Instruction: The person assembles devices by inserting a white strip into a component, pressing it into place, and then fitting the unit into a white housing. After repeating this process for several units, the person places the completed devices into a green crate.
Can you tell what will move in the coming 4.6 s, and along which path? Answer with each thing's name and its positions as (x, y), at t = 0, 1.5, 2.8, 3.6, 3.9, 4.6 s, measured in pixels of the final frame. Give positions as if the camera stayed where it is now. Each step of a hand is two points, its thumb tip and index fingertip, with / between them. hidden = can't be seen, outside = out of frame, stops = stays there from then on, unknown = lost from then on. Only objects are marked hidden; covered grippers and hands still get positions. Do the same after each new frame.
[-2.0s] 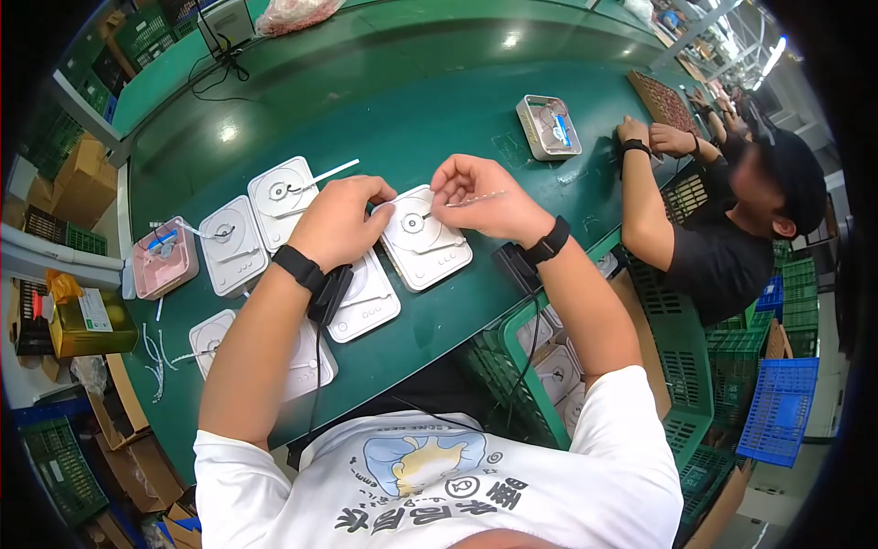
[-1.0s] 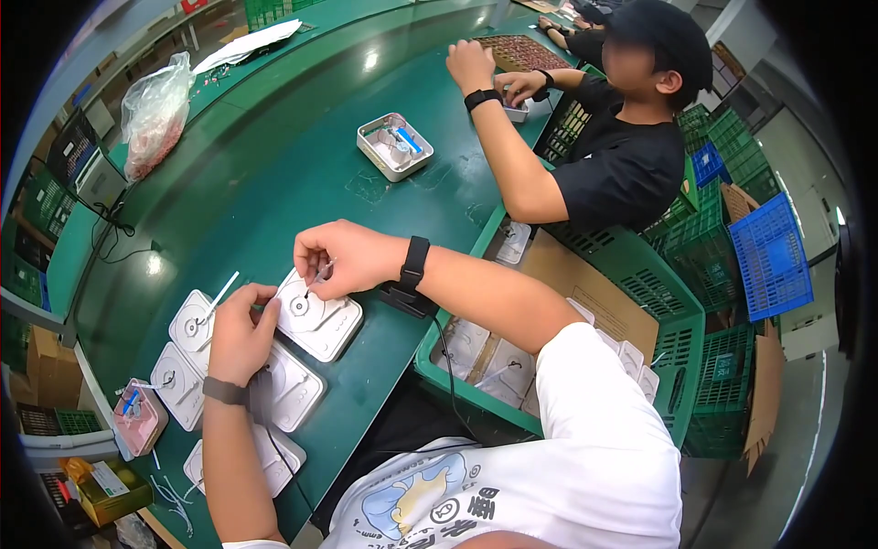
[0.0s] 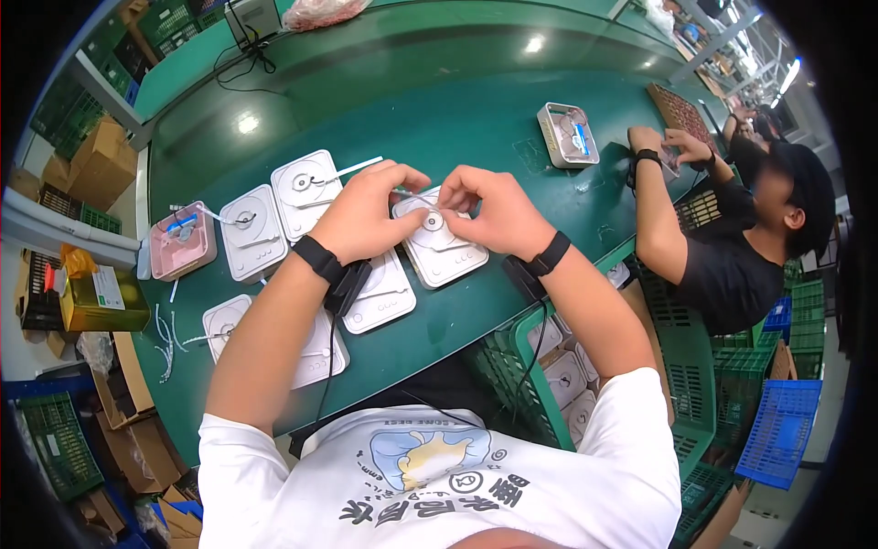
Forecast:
white square record-player-style device: (440, 239) (453, 235) (447, 245) (449, 245) (458, 234) (439, 243)
left hand: (421, 205)/(419, 190) (411, 265)/(428, 218) (420, 282)/(414, 209) (400, 290)/(406, 213) (436, 283)/(432, 211) (415, 260)/(428, 210)
right hand: (443, 216)/(447, 202) (414, 223)/(435, 210) (436, 234)/(443, 223) (422, 216)/(425, 205) (452, 220)/(446, 207) (447, 211)/(449, 198)

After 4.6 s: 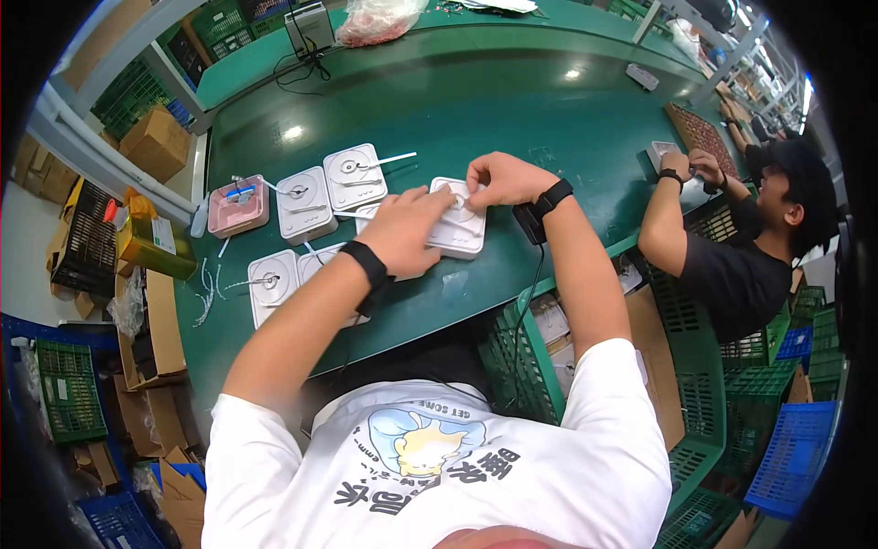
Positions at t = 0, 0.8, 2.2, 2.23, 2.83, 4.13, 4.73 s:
white square record-player-style device: (457, 218) (482, 216) (568, 135) (569, 133) (638, 134) stops
white square record-player-style device: (370, 222) (370, 222) (392, 235) (390, 235) (442, 232) (424, 230) (416, 227)
left hand: (439, 243)/(453, 201) (467, 227)/(458, 227) (392, 243)/(366, 192) (386, 254)/(365, 194) (424, 229)/(413, 169) (410, 207)/(415, 199) (406, 200)/(405, 195)
right hand: (470, 205)/(473, 195) (469, 199)/(482, 207) (550, 149)/(594, 141) (551, 142)/(592, 133) (441, 219)/(437, 209) (445, 221)/(446, 212) (439, 218)/(439, 206)

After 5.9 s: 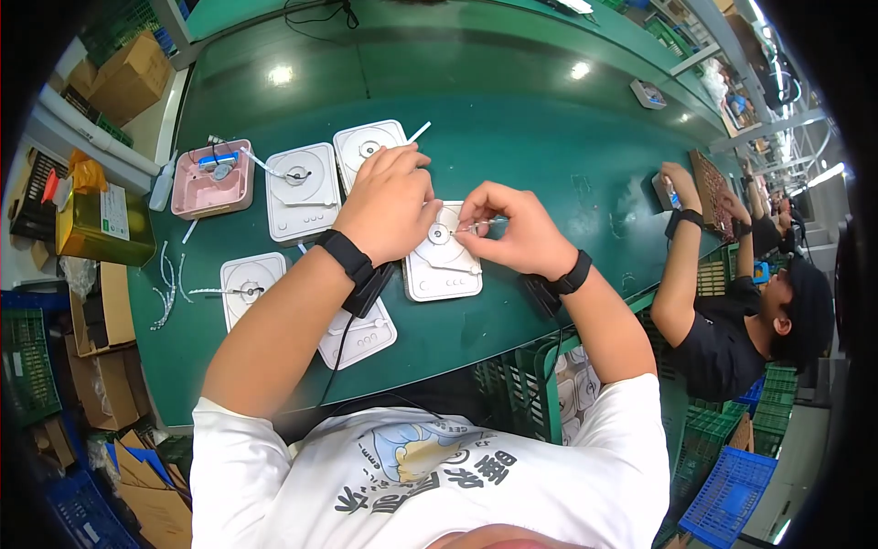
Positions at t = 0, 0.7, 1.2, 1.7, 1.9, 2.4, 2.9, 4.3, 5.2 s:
white square record-player-style device: (442, 253) (454, 254) (464, 260) (468, 271) (466, 277) (458, 286) (455, 281) (456, 278) (454, 286)
left hand: (432, 206)/(423, 201) (432, 224)/(428, 211) (418, 220)/(418, 212) (392, 245)/(387, 237) (399, 274)/(395, 255) (420, 307)/(422, 215) (415, 312)/(424, 219) (430, 283)/(429, 273) (434, 299)/(424, 246)
right hand: (459, 239)/(464, 221) (451, 233)/(454, 210) (440, 231)/(444, 213) (442, 244)/(425, 230) (445, 249)/(421, 235) (431, 256)/(426, 241) (439, 261)/(449, 256) (455, 266)/(477, 255) (456, 255)/(463, 245)

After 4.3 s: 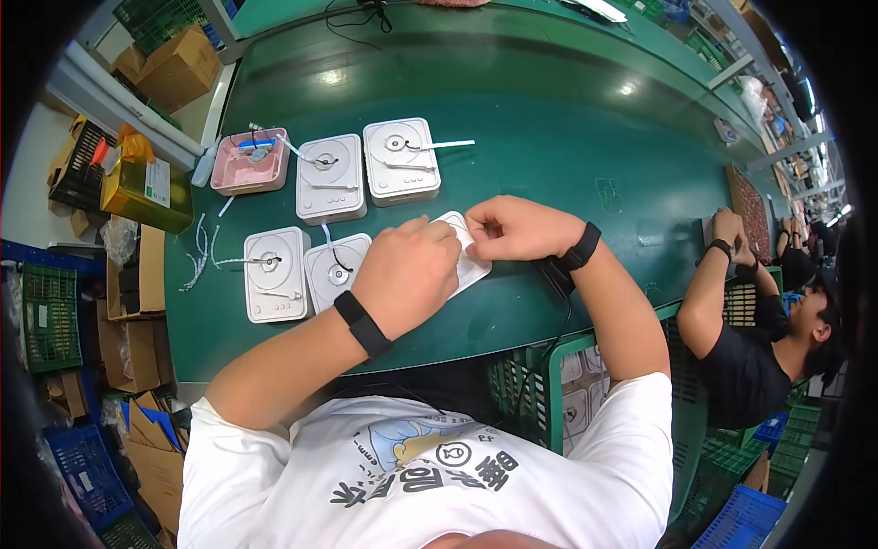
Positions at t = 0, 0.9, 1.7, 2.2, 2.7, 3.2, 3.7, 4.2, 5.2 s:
white square record-player-style device: (456, 255) (452, 259) (540, 156) (676, 223) stops
white square record-player-style device: (338, 274) (338, 274) (338, 274) (407, 288) (415, 269) stops
left hand: (446, 271)/(446, 261) (447, 286)/(441, 233) (391, 269)/(370, 209) (397, 326)/(390, 223) (428, 320)/(379, 216) (428, 322)/(383, 214) (426, 324)/(390, 219) (428, 324)/(395, 223) (428, 327)/(401, 230)
right hand: (472, 257)/(495, 248) (474, 245)/(481, 237) (515, 158)/(549, 124) (485, 180)/(494, 175) (443, 247)/(444, 232) (446, 254)/(448, 244) (452, 258)/(456, 250) (453, 258)/(448, 250) (462, 257)/(457, 249)

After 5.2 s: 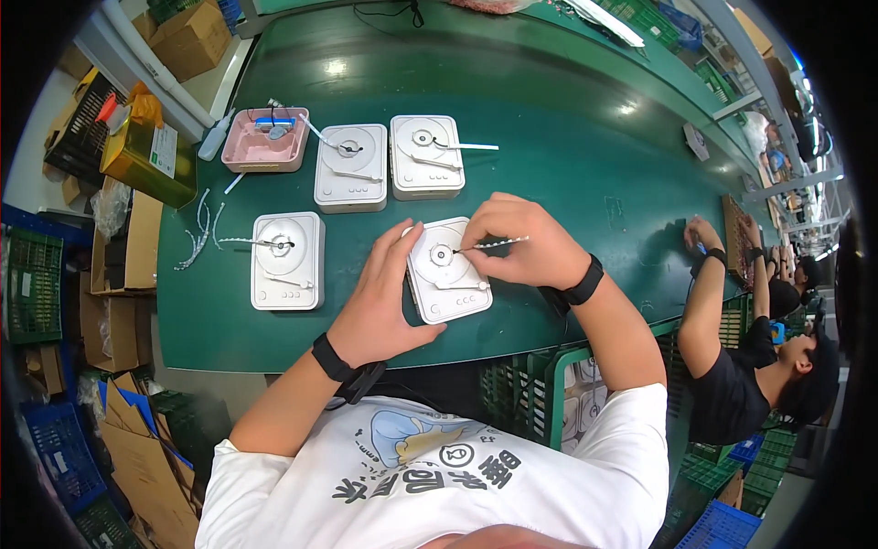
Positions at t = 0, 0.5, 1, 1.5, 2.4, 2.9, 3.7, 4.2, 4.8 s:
right hand: (477, 259)/(474, 251) (477, 259)/(475, 252) (471, 256)/(469, 246) (463, 253)/(462, 237) (456, 248)/(448, 216) (464, 256)/(445, 235) (438, 288)/(440, 275) (473, 267)/(477, 261) (467, 263)/(468, 249)

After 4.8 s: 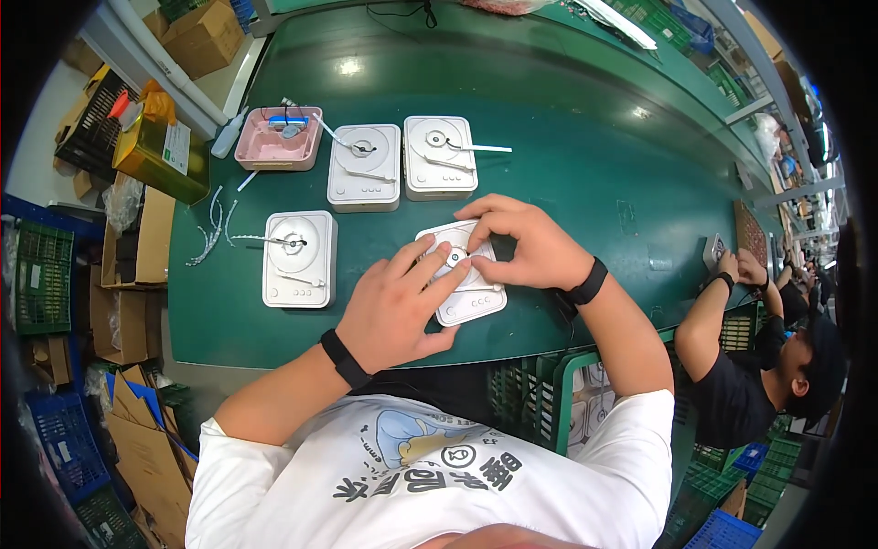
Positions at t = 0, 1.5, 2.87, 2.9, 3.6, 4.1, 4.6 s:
white square record-player-style device: (462, 272) (442, 279) (662, 214) stops
white square record-player-style device: (299, 258) (299, 258) (458, 278) (457, 280) (455, 258) stops
left hand: (448, 324)/(463, 268) (431, 308)/(451, 258) (440, 325)/(461, 201) (438, 323)/(463, 197) (437, 307)/(443, 196) stops
right hand: (479, 265)/(480, 250) (471, 273)/(469, 243) (452, 270)/(449, 249) (455, 273)/(451, 252) (481, 248)/(481, 233) (469, 249)/(471, 237) (474, 235)/(477, 225)

